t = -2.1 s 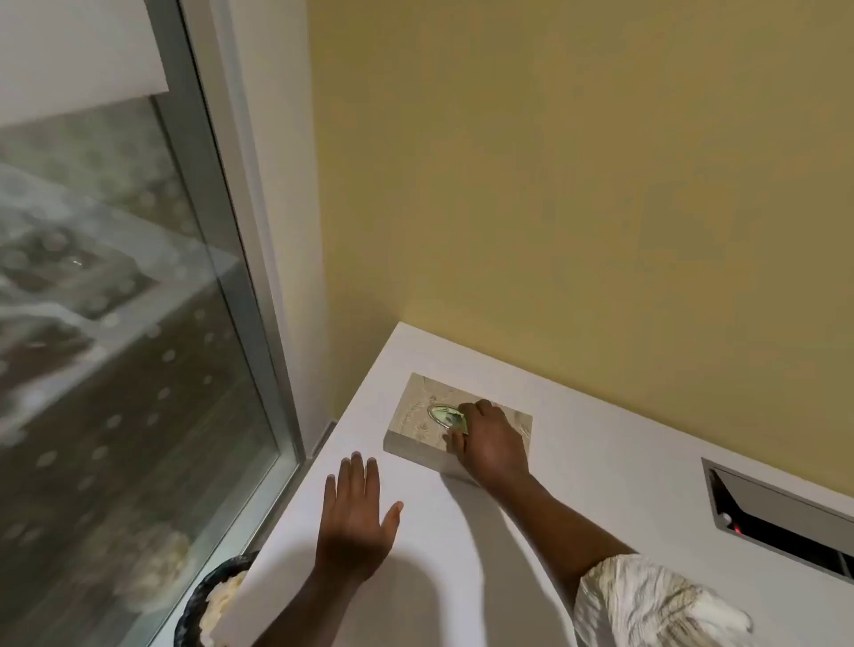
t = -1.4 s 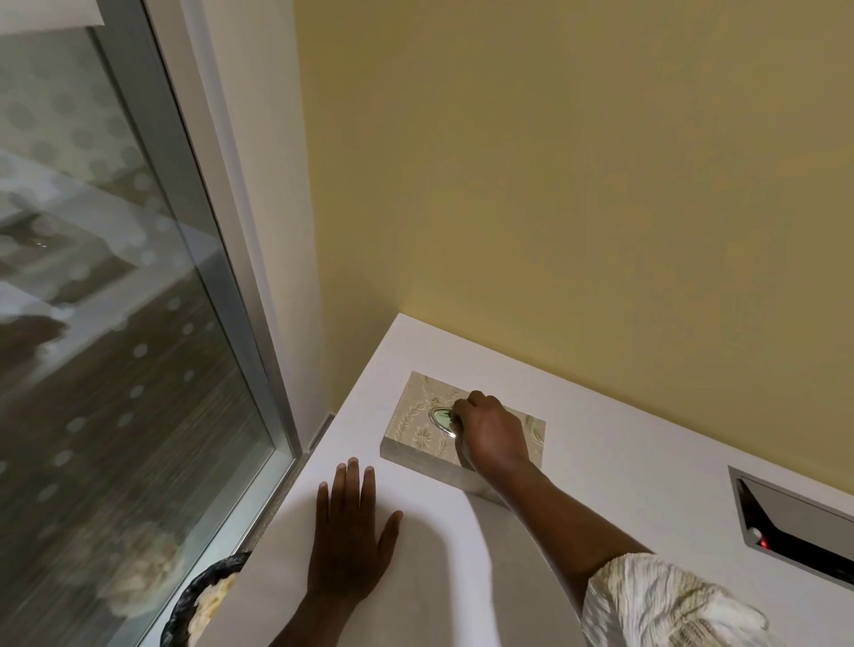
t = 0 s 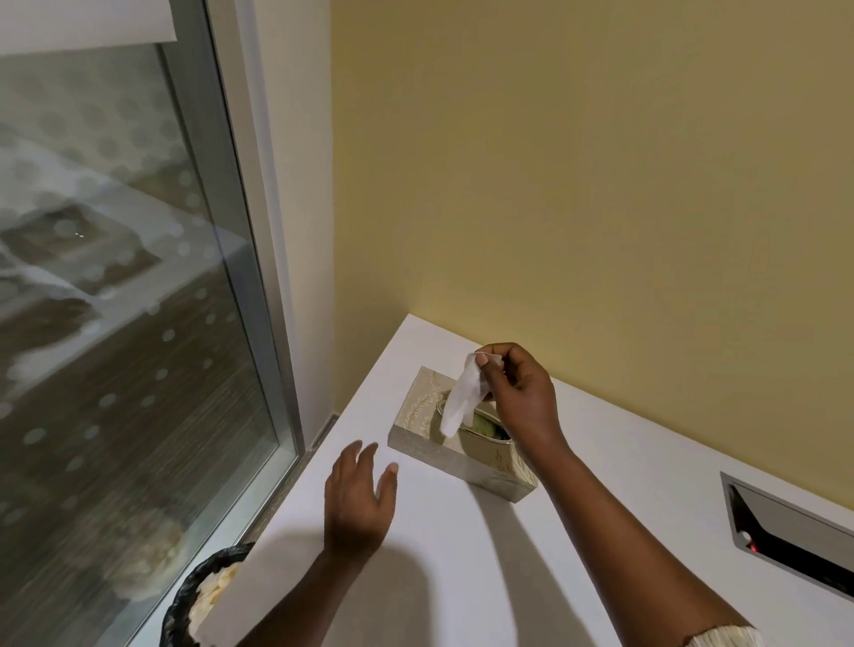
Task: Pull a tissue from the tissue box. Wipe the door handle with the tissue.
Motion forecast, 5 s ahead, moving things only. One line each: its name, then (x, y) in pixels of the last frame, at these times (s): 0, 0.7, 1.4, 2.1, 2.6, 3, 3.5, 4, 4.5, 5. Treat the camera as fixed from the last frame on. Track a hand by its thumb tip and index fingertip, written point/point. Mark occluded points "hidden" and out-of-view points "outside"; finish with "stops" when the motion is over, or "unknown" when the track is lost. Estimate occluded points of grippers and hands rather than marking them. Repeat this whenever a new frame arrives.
white paper tissue: (464, 395) (376, 463) (92, 632) outside hidden hidden hidden hidden hidden hidden
left hand: (394, 465)/(380, 459) (365, 422)/(359, 440) (108, 542)/(148, 550) outside unknown
right hand: (484, 357)/(479, 360) (382, 398)/(384, 418) (160, 501)/(169, 540) outside unknown

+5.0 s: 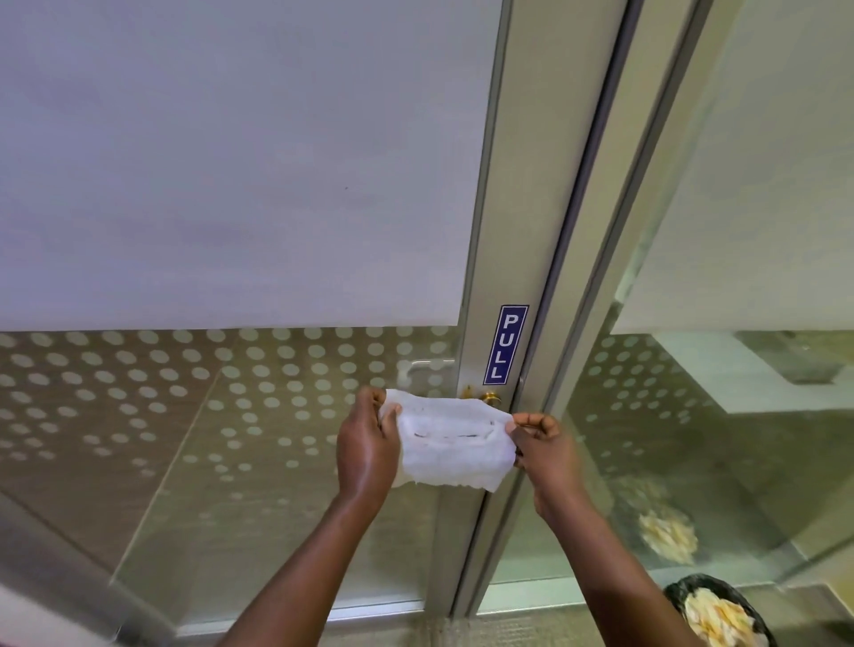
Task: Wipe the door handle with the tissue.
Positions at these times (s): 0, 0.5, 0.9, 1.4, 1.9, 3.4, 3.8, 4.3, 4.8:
white paper tissue: (451, 442) (449, 444) (446, 442) (415, 441) (461, 450) (412, 458) (402, 441) (410, 444) (413, 441)
left hand: (386, 403)/(385, 406) (392, 420)/(392, 426) (384, 441)/(396, 439) (468, 301)/(461, 262) (452, 290)/(474, 242) (450, 291)/(474, 241) (445, 301)/(468, 254) stops
right hand: (511, 426)/(511, 424) (499, 430)/(496, 431) (529, 426)/(524, 434) (412, 445)/(424, 409) (407, 431)/(410, 435) (396, 432)/(403, 444) (399, 435)/(415, 430) (403, 439)/(435, 449) (417, 451)/(433, 443)

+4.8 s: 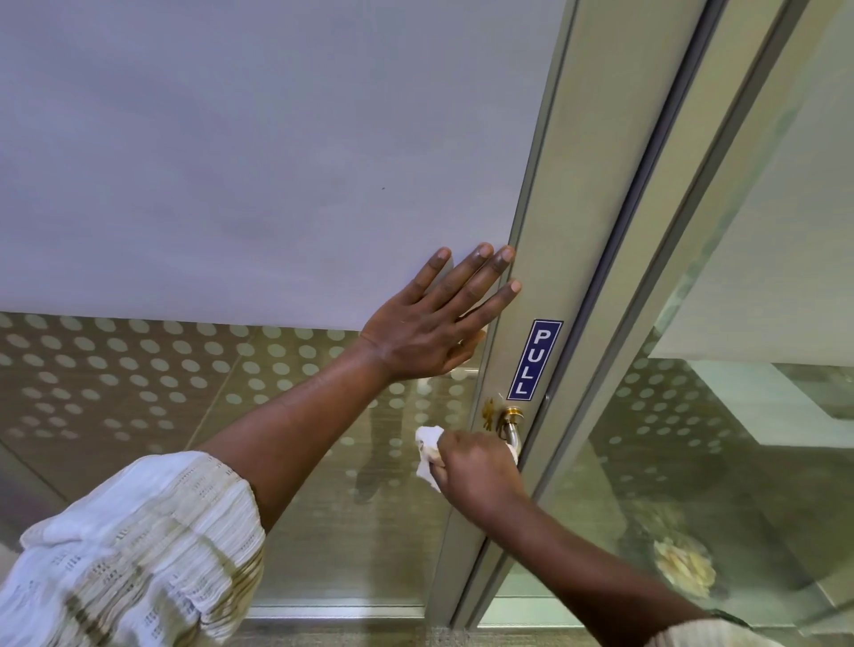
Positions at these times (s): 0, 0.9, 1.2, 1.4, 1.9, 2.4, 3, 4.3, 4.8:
white paper tissue: (430, 454) (479, 476) (490, 452) (483, 452) (473, 456) (456, 456) (428, 473) (486, 464) (514, 499)
right hand: (433, 464)/(450, 457) (511, 449)/(495, 440) (515, 421)/(502, 419) (505, 432)/(507, 436) (498, 430)/(498, 419) (530, 429)/(484, 430) (505, 432)/(438, 427) (564, 422)/(493, 424) (521, 480)/(499, 474)

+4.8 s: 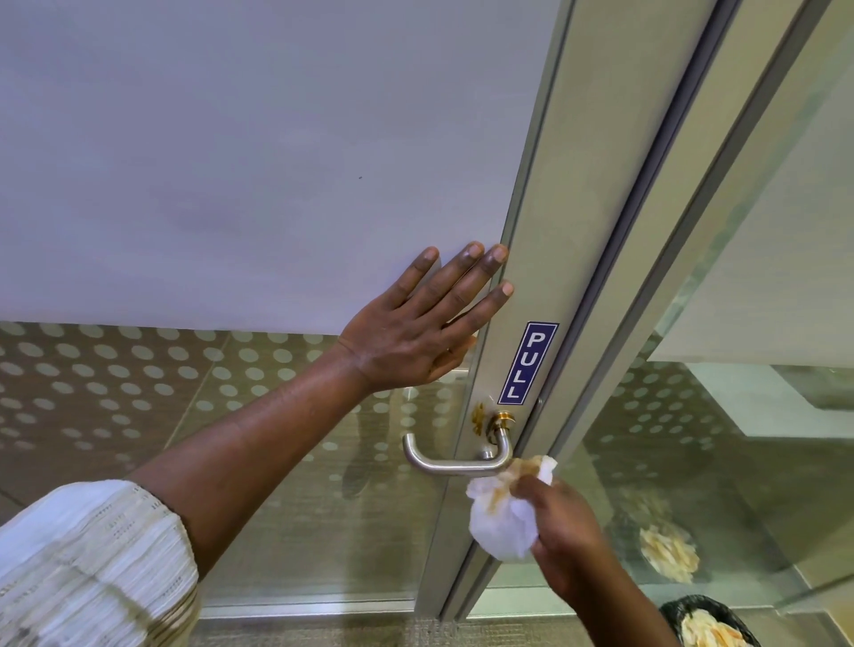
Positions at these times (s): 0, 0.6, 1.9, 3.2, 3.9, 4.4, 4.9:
white paper tissue: (506, 510) (540, 450) (482, 419) (500, 426) (512, 450) (484, 445) (519, 418)
right hand: (513, 489)/(490, 483) (521, 443)/(531, 455) (486, 449)/(484, 427) (520, 445)/(492, 428) (505, 456)/(500, 452) (489, 447)/(490, 432) (518, 439)/(507, 419)

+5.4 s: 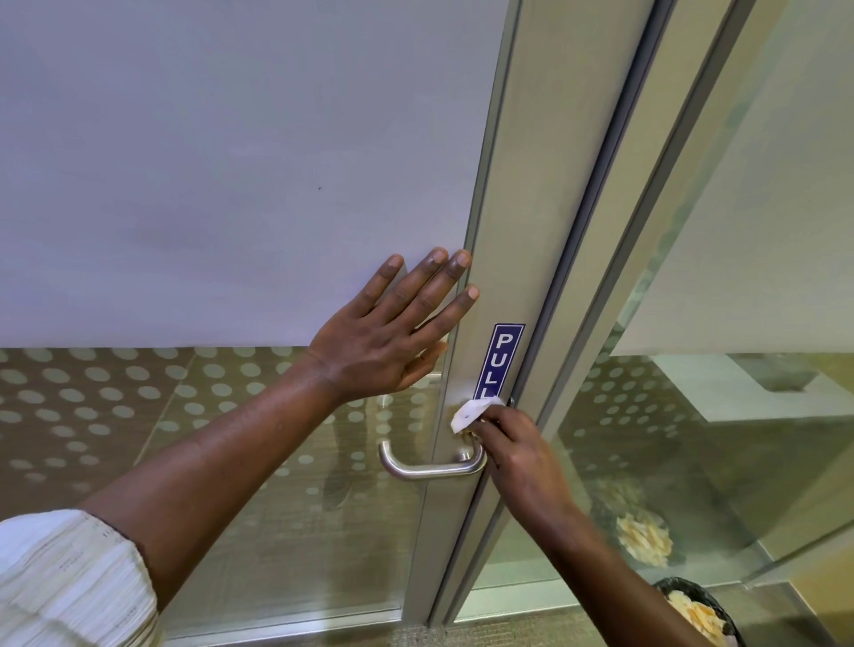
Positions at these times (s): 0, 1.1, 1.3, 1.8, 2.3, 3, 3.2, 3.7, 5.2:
white paper tissue: (474, 412) (470, 450) (464, 449) (453, 436) (453, 442) (497, 412) (461, 379) (460, 374) (494, 447)
right hand: (476, 444)/(466, 416) (468, 452)/(474, 442) (462, 459)/(471, 438) (460, 437)/(458, 431) (458, 445)/(460, 438) (488, 429)/(483, 421) (464, 399)/(459, 379) (471, 387)/(467, 377) (470, 454)/(471, 433)

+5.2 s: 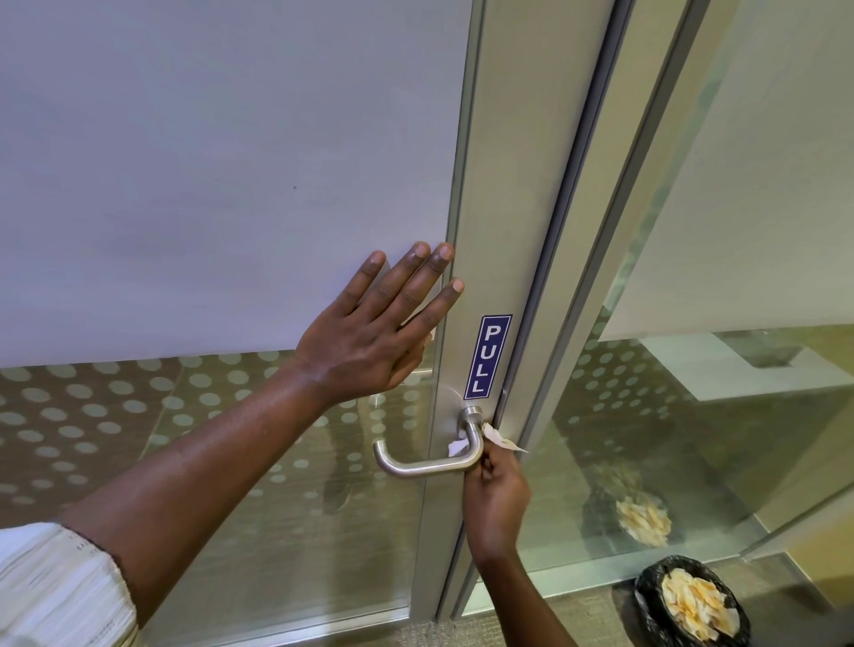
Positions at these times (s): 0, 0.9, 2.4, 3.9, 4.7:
white paper tissue: (488, 439) (424, 448) (479, 451) (417, 481) (580, 457)
left hand: (417, 315)/(444, 264) (420, 318)/(444, 266) (424, 324)/(446, 270) (425, 326)/(444, 267) (522, 415)/(518, 349)
right hand: (465, 448)/(465, 427) (367, 478)/(382, 444) (467, 451)/(462, 442) (414, 486)/(414, 467) (584, 456)/(575, 444)

